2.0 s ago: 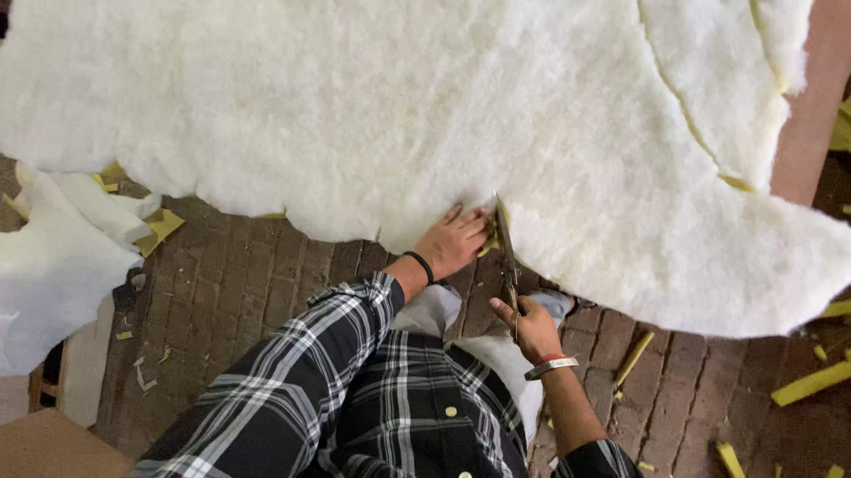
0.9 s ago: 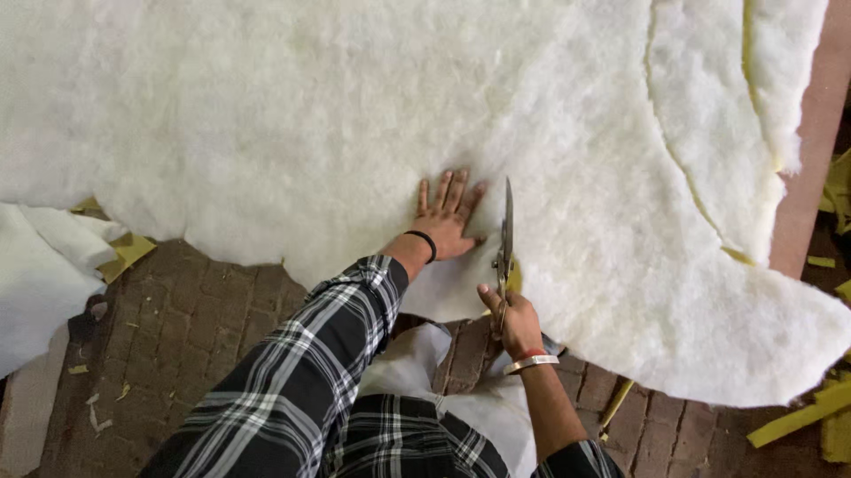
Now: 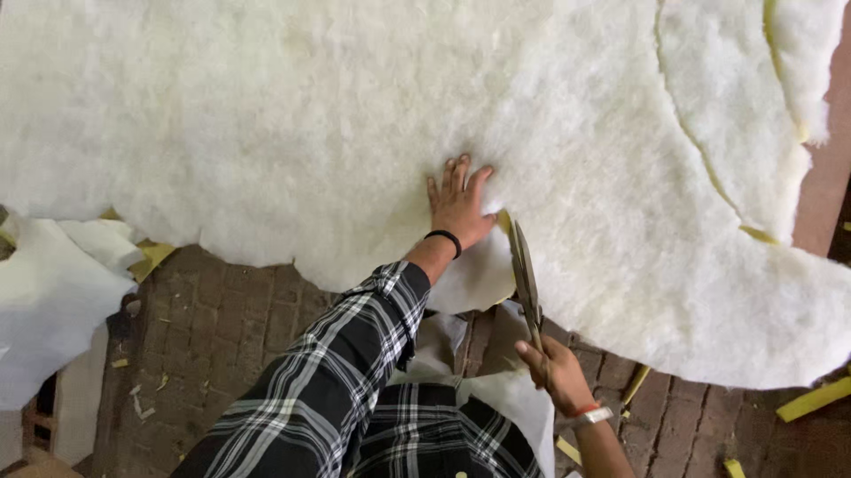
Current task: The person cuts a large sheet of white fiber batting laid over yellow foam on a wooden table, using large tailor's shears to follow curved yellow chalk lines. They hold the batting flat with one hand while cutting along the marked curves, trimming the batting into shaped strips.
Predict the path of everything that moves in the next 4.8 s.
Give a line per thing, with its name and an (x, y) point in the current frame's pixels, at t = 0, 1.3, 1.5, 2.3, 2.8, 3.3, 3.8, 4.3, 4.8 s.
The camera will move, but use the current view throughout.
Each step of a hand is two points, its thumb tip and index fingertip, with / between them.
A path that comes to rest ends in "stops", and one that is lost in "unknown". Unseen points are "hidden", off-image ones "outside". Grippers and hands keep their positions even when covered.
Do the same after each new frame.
large metal tailor's shears: (529, 295) (518, 255) (514, 252) (622, 218) (630, 227) stops
left hand: (496, 217)/(487, 166) (497, 216)/(493, 165) (499, 213)/(493, 164) (483, 181)/(478, 175) (494, 194)/(487, 191) (491, 209)/(497, 179) (495, 200)/(500, 171) (500, 215)/(507, 171) (507, 214)/(506, 173)
right hand: (520, 341)/(528, 361) (501, 294)/(514, 321) (494, 292)/(514, 317) (599, 271)/(619, 256) (525, 180)/(522, 163) (526, 198)/(530, 174) (512, 211)/(533, 170) (516, 205)/(542, 167) (532, 213)/(553, 180)

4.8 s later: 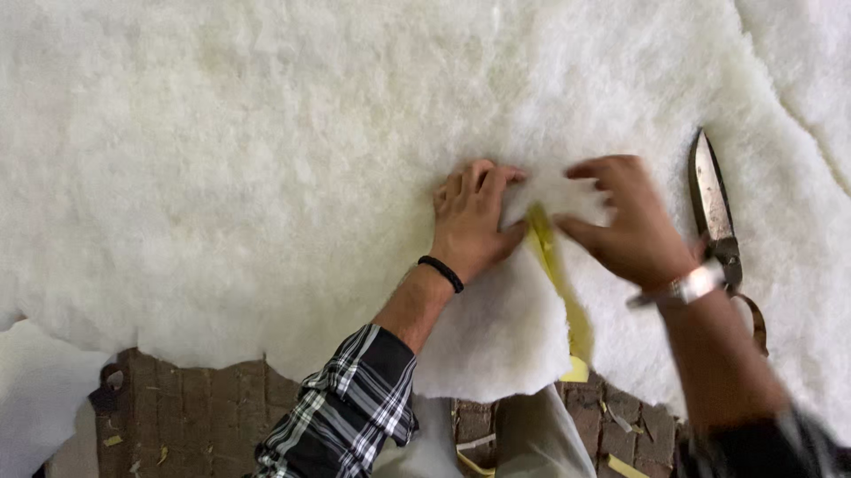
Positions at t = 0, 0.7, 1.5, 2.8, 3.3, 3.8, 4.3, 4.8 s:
large metal tailor's shears: (719, 242) (727, 251) (559, 292) (541, 230) (534, 212) (528, 176) (533, 185) (519, 139)
left hand: (524, 226)/(517, 177) (509, 204)/(498, 194) (508, 211)/(500, 200) (513, 218)/(503, 213) (504, 186)/(499, 196) (481, 83)/(476, 22) (487, 97)/(486, 40) (478, 98)/(477, 43)
right hand: (558, 224)/(577, 178) (695, 326)/(705, 338) (546, 349)/(564, 361) (529, 294)/(542, 308) (523, 279)/(538, 304) (512, 247)/(526, 276) (520, 258)/(531, 275) (500, 220)/(518, 254)

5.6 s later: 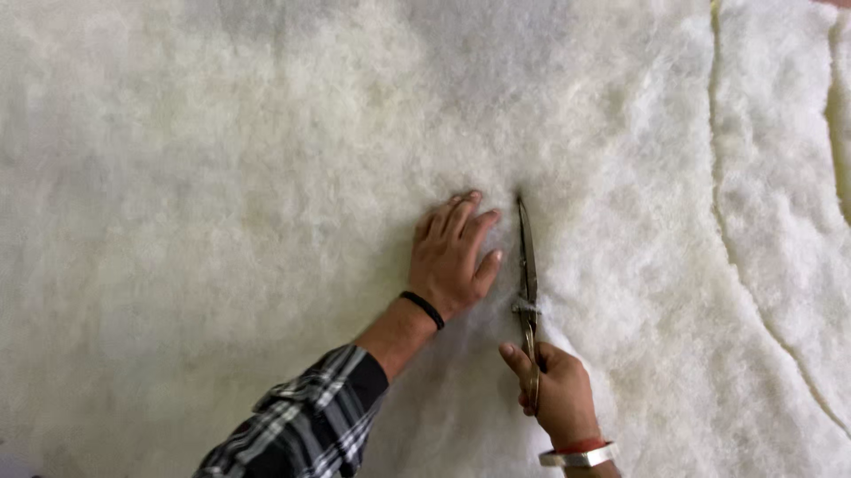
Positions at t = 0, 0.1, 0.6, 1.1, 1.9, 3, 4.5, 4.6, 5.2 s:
large metal tailor's shears: (528, 297) (530, 300) (531, 283) (532, 291) (537, 288) (535, 233) (535, 151) (534, 153) (541, 104)
left hand: (496, 247)/(492, 209) (485, 209)/(487, 185) (489, 175)/(490, 126) (502, 196)/(493, 134) (501, 195)/(496, 137) stops
right hand: (502, 345)/(516, 375) (507, 344)/(515, 372) (512, 324)/(517, 359) (509, 336)/(518, 368) (524, 325)/(517, 353) (520, 266)/(517, 300) (509, 184)/(519, 217) (513, 183)/(519, 218) (517, 130)/(527, 174)

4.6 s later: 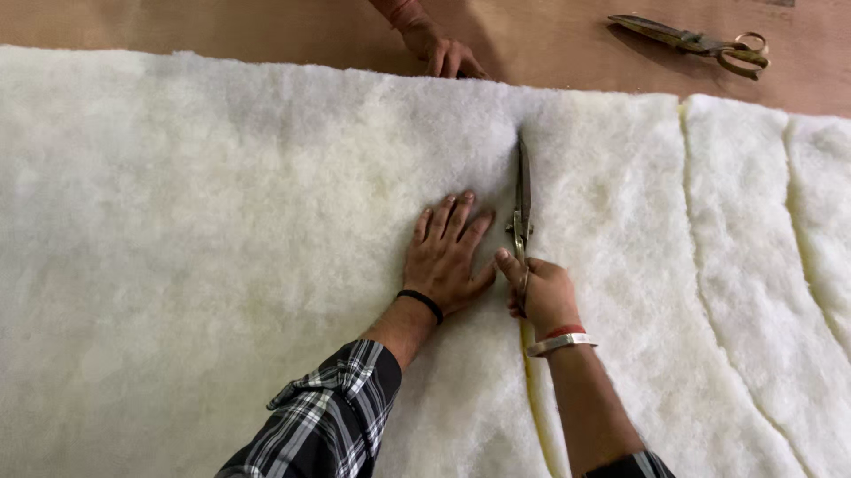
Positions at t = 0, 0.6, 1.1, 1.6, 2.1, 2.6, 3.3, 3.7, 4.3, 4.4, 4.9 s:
large metal tailor's shears: (520, 220) (524, 177) (524, 153) (522, 146) (580, 285) outside outside outside outside outside outside
left hand: (492, 262)/(486, 211) (492, 265)/(486, 210) (491, 267)/(487, 210) (492, 266)/(487, 208) (495, 269)/(489, 215) (519, 314)/(507, 247) (530, 475)/(529, 409) outside/(473, 451) outside/(382, 458) (402, 477)/(395, 456) outside
right hand: (501, 249)/(509, 280) (503, 200)/(514, 239) (503, 167)/(514, 207) (501, 164)/(512, 199) (554, 335)/(554, 368) outside outside outside outside outside outside

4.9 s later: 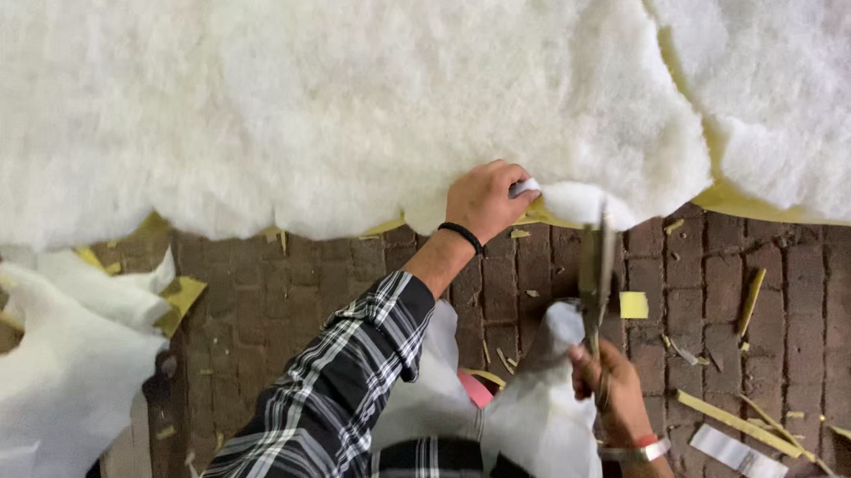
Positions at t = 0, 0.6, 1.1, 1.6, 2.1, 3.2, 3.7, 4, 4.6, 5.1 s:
large metal tailor's shears: (594, 299) (545, 303) (558, 288) (544, 307) (550, 263) (549, 207) (554, 209) (548, 168) (532, 189) (517, 145)
left hand: (536, 191)/(525, 185) (518, 219)/(515, 207) (525, 226)/(520, 182) (507, 214)/(513, 187) (505, 215)/(513, 206) (518, 224)/(515, 215) (486, 95)/(478, 34) (494, 111)/(486, 47) (480, 120)/(474, 62) (477, 123)/(469, 65)
right hand: (574, 350)/(574, 362) (527, 361)/(537, 371) (544, 348)/(545, 351) (531, 361)/(534, 368) (529, 319)/(547, 324) (536, 252)/(546, 274) (544, 255)/(555, 272) (540, 212)/(547, 235) (520, 236)/(535, 254) (502, 185)/(516, 214)

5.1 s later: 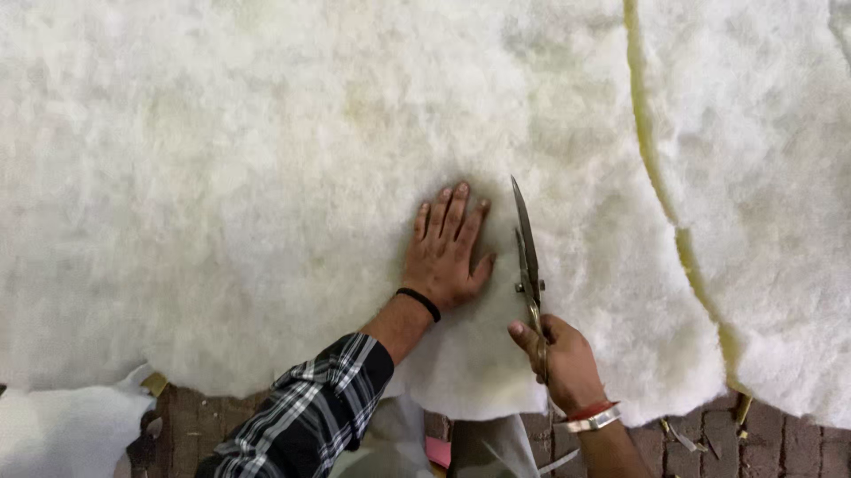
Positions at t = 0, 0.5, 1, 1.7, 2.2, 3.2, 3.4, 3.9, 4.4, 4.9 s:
large metal tailor's shears: (529, 276) (528, 268) (530, 241) (529, 219) (529, 157) (532, 145) (535, 129) (543, 121) (544, 89) (541, 63)
left hand: (488, 254)/(481, 199) (482, 157)/(487, 121) (494, 120)/(494, 66) (492, 124)/(496, 68) (497, 126)/(498, 63) (500, 135)/(500, 75) (498, 136)/(502, 75) (508, 146)/(512, 87) (507, 62)/outside (499, 55)/outside
right hand: (513, 324)/(527, 347) (510, 315)/(525, 344) (510, 284)/(525, 314) (510, 260)/(519, 290) (513, 191)/(527, 232) (512, 180)/(523, 223) (517, 159)/(527, 208) (517, 160)/(529, 195) (523, 126)/(539, 171) (516, 104)/(533, 143)

